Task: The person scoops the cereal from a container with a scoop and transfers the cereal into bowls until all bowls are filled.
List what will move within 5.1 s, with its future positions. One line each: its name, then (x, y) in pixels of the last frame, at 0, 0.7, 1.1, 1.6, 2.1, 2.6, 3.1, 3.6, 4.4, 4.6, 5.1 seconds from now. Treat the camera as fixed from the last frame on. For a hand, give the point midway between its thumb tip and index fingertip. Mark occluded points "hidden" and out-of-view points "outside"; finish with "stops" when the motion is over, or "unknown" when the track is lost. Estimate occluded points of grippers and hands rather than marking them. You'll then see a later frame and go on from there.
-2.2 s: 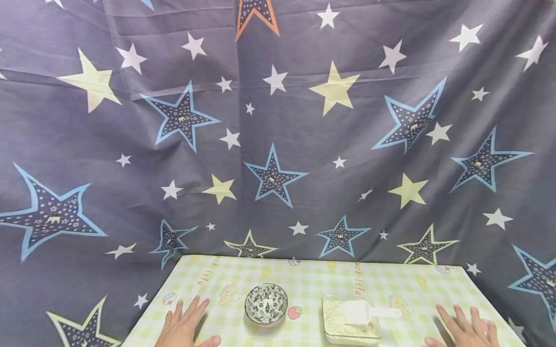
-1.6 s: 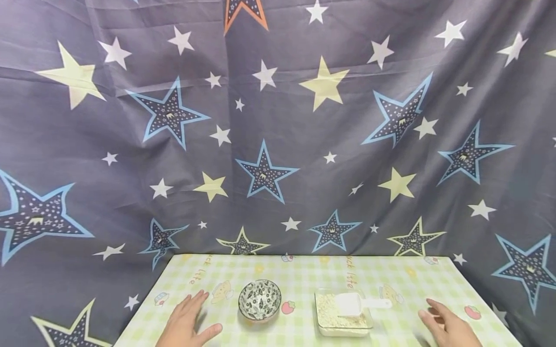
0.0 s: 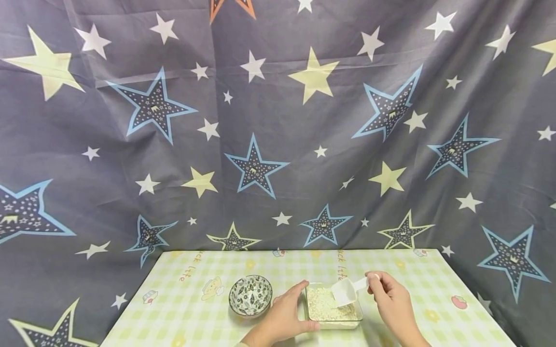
white plastic scoop: (349, 289) (354, 291) (351, 294) (349, 297) (346, 298) (348, 298) (350, 292) (349, 288) (342, 284) (341, 283) (334, 282)
left hand: (307, 300) (307, 298) (307, 299) (307, 299) (307, 299) (307, 300) (306, 300) (290, 295) (250, 289) (248, 291) (245, 292)
right hand: (358, 272) (353, 276) (360, 279) (358, 289) (358, 291) (361, 294) (364, 292) (364, 287) (359, 283) (357, 282) (352, 279)

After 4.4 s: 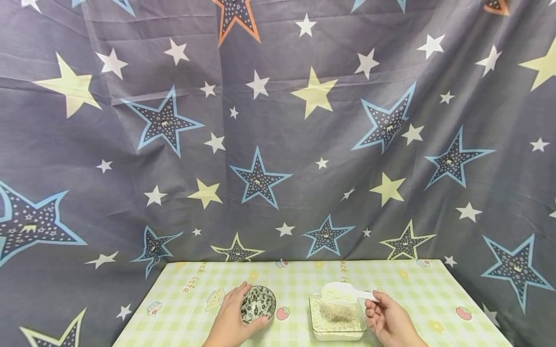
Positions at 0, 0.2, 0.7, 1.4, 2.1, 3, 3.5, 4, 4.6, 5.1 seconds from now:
white plastic scoop: (346, 293) (345, 293) (338, 292) (327, 289) (305, 288) (288, 293) (281, 295) (278, 296) stops
right hand: (362, 292) (361, 290) (355, 288) (343, 286) (323, 282) (303, 285) (296, 287) (291, 287) (286, 286) (284, 287)

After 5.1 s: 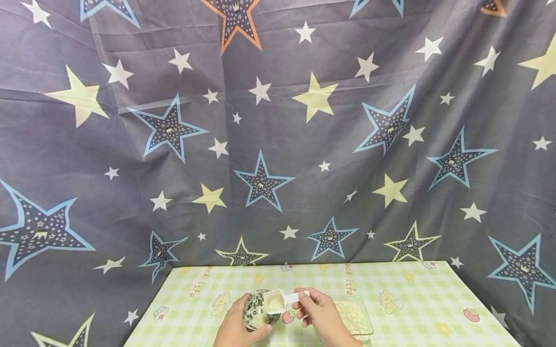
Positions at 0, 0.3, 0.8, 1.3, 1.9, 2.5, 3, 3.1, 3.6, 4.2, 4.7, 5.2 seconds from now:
white plastic scoop: (280, 301) (278, 301) (275, 300) (274, 306) (288, 298) (322, 291) (345, 297) (347, 298) (354, 303) (364, 310) (361, 316) (358, 318)
right hand: (289, 290) (286, 292) (277, 303) (273, 311) (302, 289) (336, 285) (360, 289) (362, 290) (364, 290) (364, 293) (369, 301) (370, 307)

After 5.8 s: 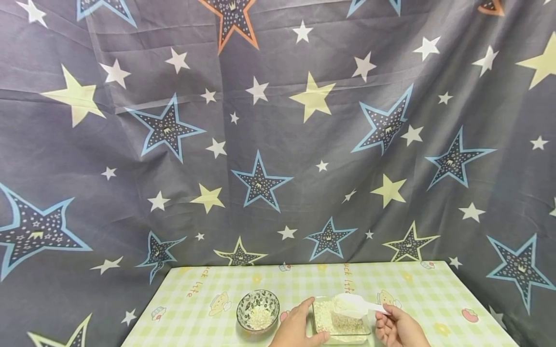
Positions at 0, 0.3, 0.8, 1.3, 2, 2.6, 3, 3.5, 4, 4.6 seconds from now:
white plastic scoop: (357, 306) (355, 305) (352, 305) (349, 301) (331, 296) (304, 293) (291, 295) (278, 299) (276, 299) (270, 305)
left hand: (313, 312) (314, 313) (298, 311) (265, 303) (253, 306) stops
right hand: (371, 305) (369, 304) (367, 302) (365, 297) (345, 288) (321, 285) (306, 287) (290, 290) (285, 290) (270, 311)

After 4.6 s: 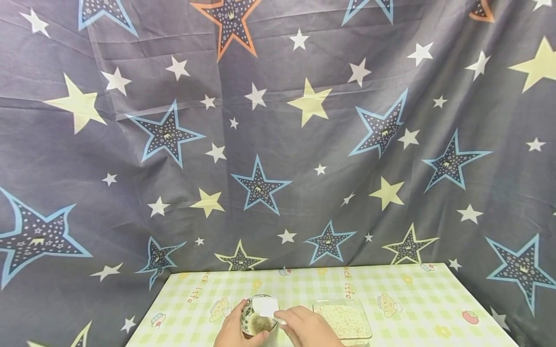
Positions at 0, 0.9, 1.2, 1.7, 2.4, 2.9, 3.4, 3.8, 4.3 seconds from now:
white plastic scoop: (270, 308) (332, 294) (357, 302) (354, 308) (356, 308) (359, 302) (359, 305) (361, 305) (358, 310)
left hand: (249, 311) (253, 312) (281, 312) (301, 312) (314, 314) stops
right hand: (270, 315) (339, 287) (368, 293) (363, 298) (360, 297) (355, 300) (354, 303) (359, 295) (366, 298)

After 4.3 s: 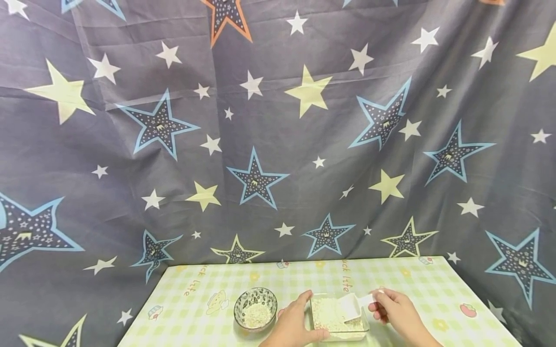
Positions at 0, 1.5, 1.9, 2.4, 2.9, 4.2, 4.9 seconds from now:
white plastic scoop: (355, 305) (355, 295) (353, 293) (351, 292) (332, 289) (282, 291) (276, 298)
left hand: (312, 308) (312, 308) (308, 308) (263, 302) (251, 304) (244, 305) (244, 306)
right hand: (363, 293) (371, 296) (371, 294) (368, 290) (349, 285) (297, 285) (286, 287)

